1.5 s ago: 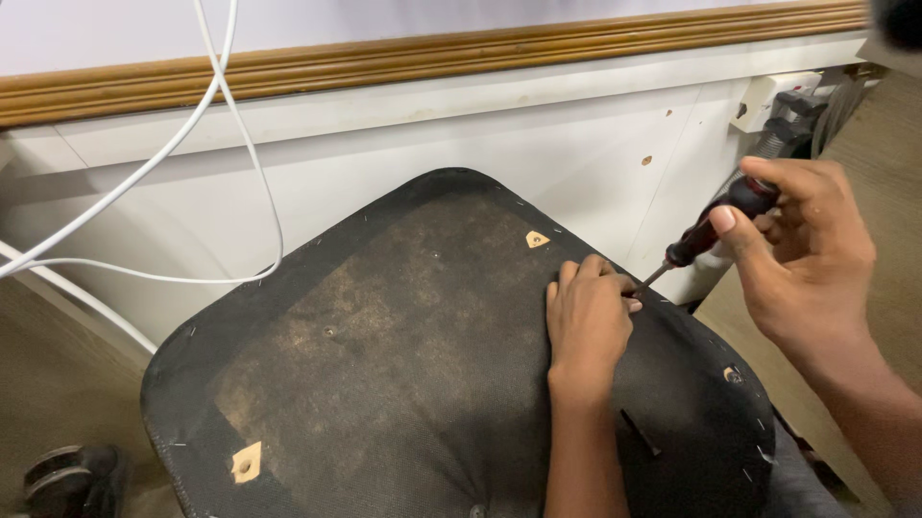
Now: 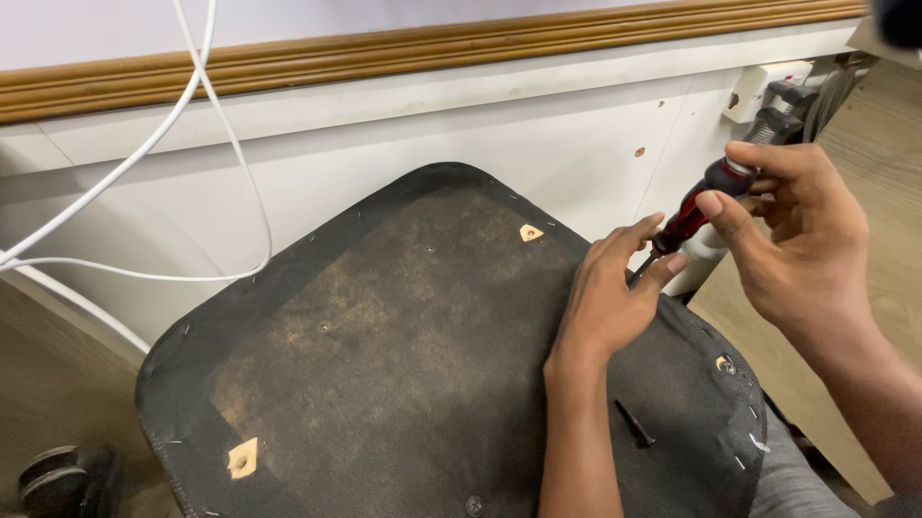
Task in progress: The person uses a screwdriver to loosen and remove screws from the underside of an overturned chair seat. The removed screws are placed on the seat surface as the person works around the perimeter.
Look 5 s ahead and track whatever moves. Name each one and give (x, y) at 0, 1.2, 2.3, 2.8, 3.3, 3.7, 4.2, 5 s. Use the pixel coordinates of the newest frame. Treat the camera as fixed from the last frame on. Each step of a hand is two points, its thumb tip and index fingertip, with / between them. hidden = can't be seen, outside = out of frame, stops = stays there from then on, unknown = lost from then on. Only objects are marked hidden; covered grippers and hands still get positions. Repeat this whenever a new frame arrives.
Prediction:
red and black screwdriver: (686, 223) (697, 230) (694, 222) (691, 226) (696, 233) (709, 234) (700, 240) (707, 225)
left hand: (683, 258)/(658, 222) (688, 244)/(682, 223) (693, 241)/(682, 226) (693, 239)/(679, 216) (694, 257)/(677, 239) (709, 260)/(685, 237) (712, 262)/(687, 238) (702, 243)/(685, 218)
right hand: (703, 196)/(729, 144) (700, 220)/(737, 152) (695, 234)/(725, 156) (716, 222)/(735, 152) (708, 207)/(728, 154) (724, 214)/(757, 134) (713, 222)/(737, 146) (714, 221)/(734, 141)

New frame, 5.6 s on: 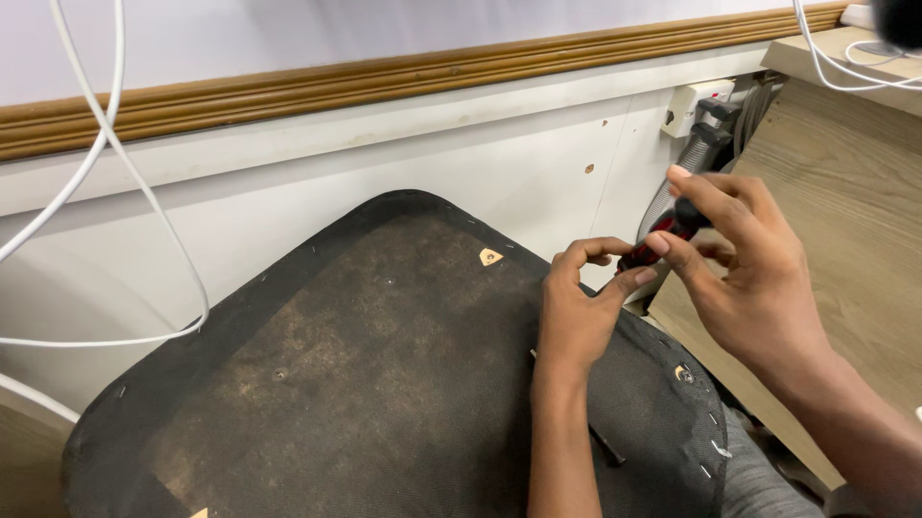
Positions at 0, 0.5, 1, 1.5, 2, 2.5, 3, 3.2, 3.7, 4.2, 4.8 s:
red and black screwdriver: (648, 248) (643, 243) (630, 256) (634, 255) (641, 241) (635, 252) (634, 256) (628, 254) (625, 253) stops
left hand: (652, 273)/(626, 253) (642, 267)/(631, 244) (651, 272)/(629, 261) (642, 275)/(623, 240) (631, 269)/(619, 255) (644, 275)/(622, 253) (647, 276)/(630, 257) (654, 269)/(622, 255) (646, 276)/(624, 249) (644, 271)/(624, 247) (640, 261)/(616, 242)
right hand: (660, 246)/(674, 174) (667, 247)/(697, 162) (645, 259)/(651, 185) (650, 260)/(669, 179) (643, 265)/(674, 175) (654, 251)/(673, 173) (646, 244)/(669, 177) (653, 248)/(667, 183) (642, 247)/(659, 179) (637, 250)/(675, 188) (637, 249)/(663, 178)

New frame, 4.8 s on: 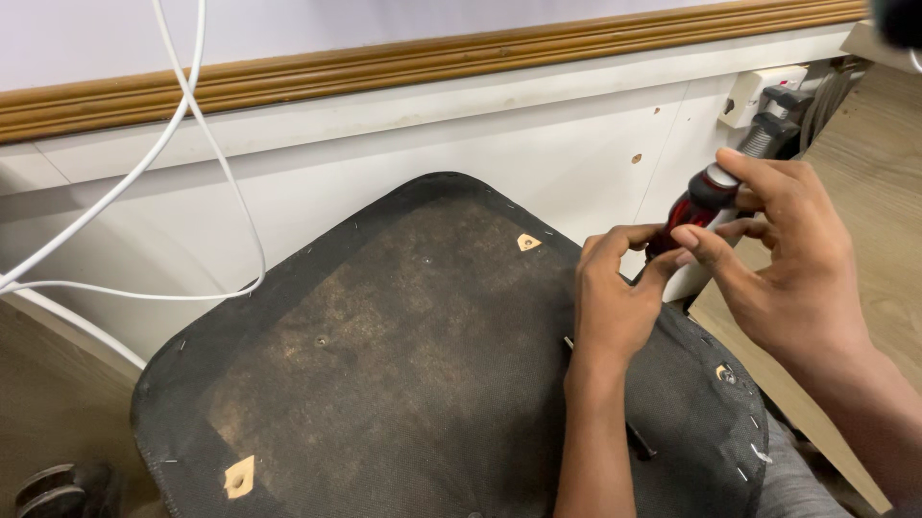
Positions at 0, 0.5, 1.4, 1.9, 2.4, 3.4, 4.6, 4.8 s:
red and black screwdriver: (673, 235) (674, 231) (686, 232) (668, 239) (682, 234) (671, 233) (771, 242) (707, 308)
left hand: (694, 250)/(668, 229) (685, 257)/(665, 225) (679, 253)/(669, 235) (687, 257)/(662, 234) (677, 252)/(667, 229) (686, 257)/(647, 238) (633, 299)/(631, 295) (647, 311)/(626, 293)
right hand: (692, 236)/(729, 161) (690, 235)/(734, 146) (701, 223)/(736, 156) (687, 240)/(717, 166) (713, 229)/(736, 164) (689, 239)/(725, 160) (822, 177)/(796, 173) (727, 244)/(734, 217)

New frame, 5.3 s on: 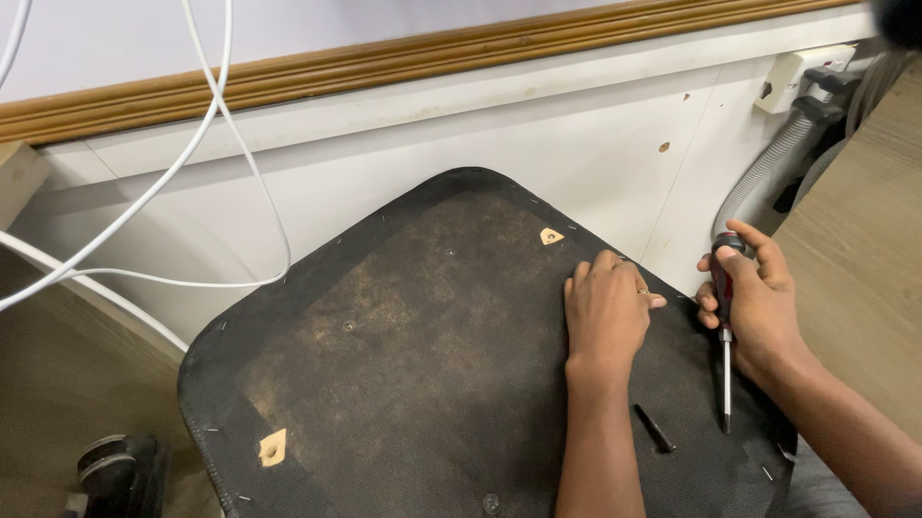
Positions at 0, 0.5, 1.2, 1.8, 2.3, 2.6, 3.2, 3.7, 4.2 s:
right hand: (726, 253)/(729, 224) (715, 254)/(718, 228) (711, 256)/(715, 229) stops

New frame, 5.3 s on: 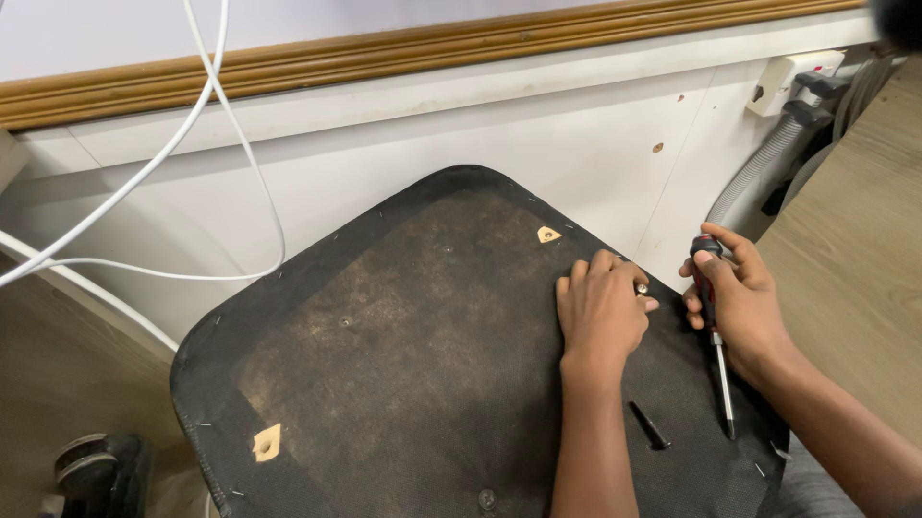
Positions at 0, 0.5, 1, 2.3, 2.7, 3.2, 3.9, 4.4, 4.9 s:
left hand: (654, 298)/(644, 282) (651, 299)/(631, 296) (653, 295)/(639, 287) (658, 300)/(632, 291) (662, 305)/(628, 295) (668, 304)/(640, 280) (659, 295)/(638, 284) stops

